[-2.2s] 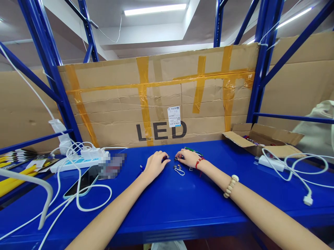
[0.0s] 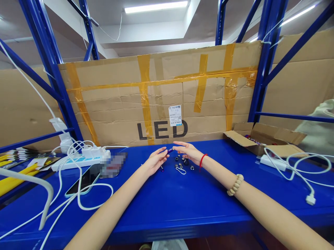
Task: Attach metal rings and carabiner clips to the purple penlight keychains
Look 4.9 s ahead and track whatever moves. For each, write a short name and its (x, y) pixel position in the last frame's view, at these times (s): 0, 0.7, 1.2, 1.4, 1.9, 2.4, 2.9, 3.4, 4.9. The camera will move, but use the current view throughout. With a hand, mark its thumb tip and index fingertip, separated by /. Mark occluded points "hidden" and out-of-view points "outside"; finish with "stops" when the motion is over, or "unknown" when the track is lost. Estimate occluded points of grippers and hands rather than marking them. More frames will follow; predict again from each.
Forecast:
purple penlight keychain: (169, 151) (168, 149) (167, 152) (157, 150) (155, 148) (160, 150) (168, 155) (167, 153) (161, 148)
left hand: (167, 152)/(166, 147) (166, 150)/(163, 146) (173, 154)/(172, 149) (163, 150)/(163, 147) (162, 146)/(158, 145) (168, 150)/(165, 150) (174, 158)/(172, 157) (170, 155)/(170, 154) (162, 141)/(156, 143)
right hand: (173, 148)/(172, 142) (170, 152)/(170, 149) (172, 150)/(172, 151) (172, 154)/(171, 153) (180, 151)/(176, 150) (180, 156)/(177, 156) (180, 156)/(182, 156) (179, 156)/(180, 155) (179, 159)/(181, 160)

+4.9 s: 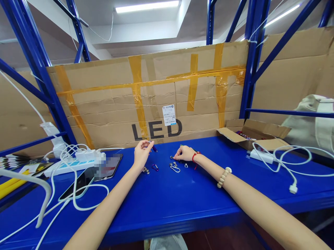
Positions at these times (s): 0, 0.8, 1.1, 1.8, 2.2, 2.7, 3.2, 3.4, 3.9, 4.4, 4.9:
purple penlight keychain: (154, 148) (153, 148) (153, 147) (153, 147) (157, 151) (159, 154) stops
small metal ring: hidden hidden hidden hidden hidden hidden hidden hidden (180, 147) (180, 147) (176, 152)
left hand: (155, 141)/(150, 143) (153, 140)/(148, 142) (153, 140)/(149, 142) (152, 140)/(148, 142) (156, 144)/(154, 144) (164, 154)/(164, 153) (165, 155)/(166, 154) stops
right hand: (174, 158)/(175, 159) (174, 157)/(176, 157) (174, 157)/(175, 157) (174, 147)/(176, 150) (174, 156)/(175, 157) (173, 158)/(174, 158) (169, 150)/(170, 150) (166, 151)/(166, 151) (172, 147)/(171, 145) (179, 156)/(180, 155) (177, 154)/(174, 148)

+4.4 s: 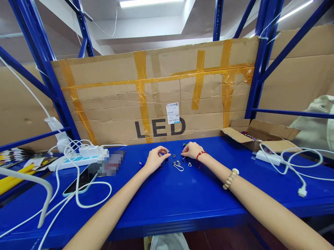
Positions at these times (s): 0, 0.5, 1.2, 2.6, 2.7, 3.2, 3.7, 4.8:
purple penlight keychain: (164, 153) (164, 154) (165, 153) (166, 151) (167, 151) (169, 154) (171, 152) (167, 155)
small metal ring: (184, 145) (179, 151) (170, 147) (170, 148) (170, 149) (173, 153) (175, 151) (171, 154)
left hand: (171, 154)/(168, 152) (171, 154)/(169, 153) (170, 155)/(169, 153) (168, 151)/(169, 152) (168, 151)/(170, 152) (171, 155)/(174, 158) (171, 153)/(176, 152) (171, 156)/(174, 160)
right hand: (183, 154)/(183, 154) (180, 152)/(177, 147) (170, 148)/(169, 146) (171, 150)/(169, 149) (171, 149)/(169, 149) (172, 154)/(173, 153) (172, 153)/(175, 156) (170, 155)/(172, 154)

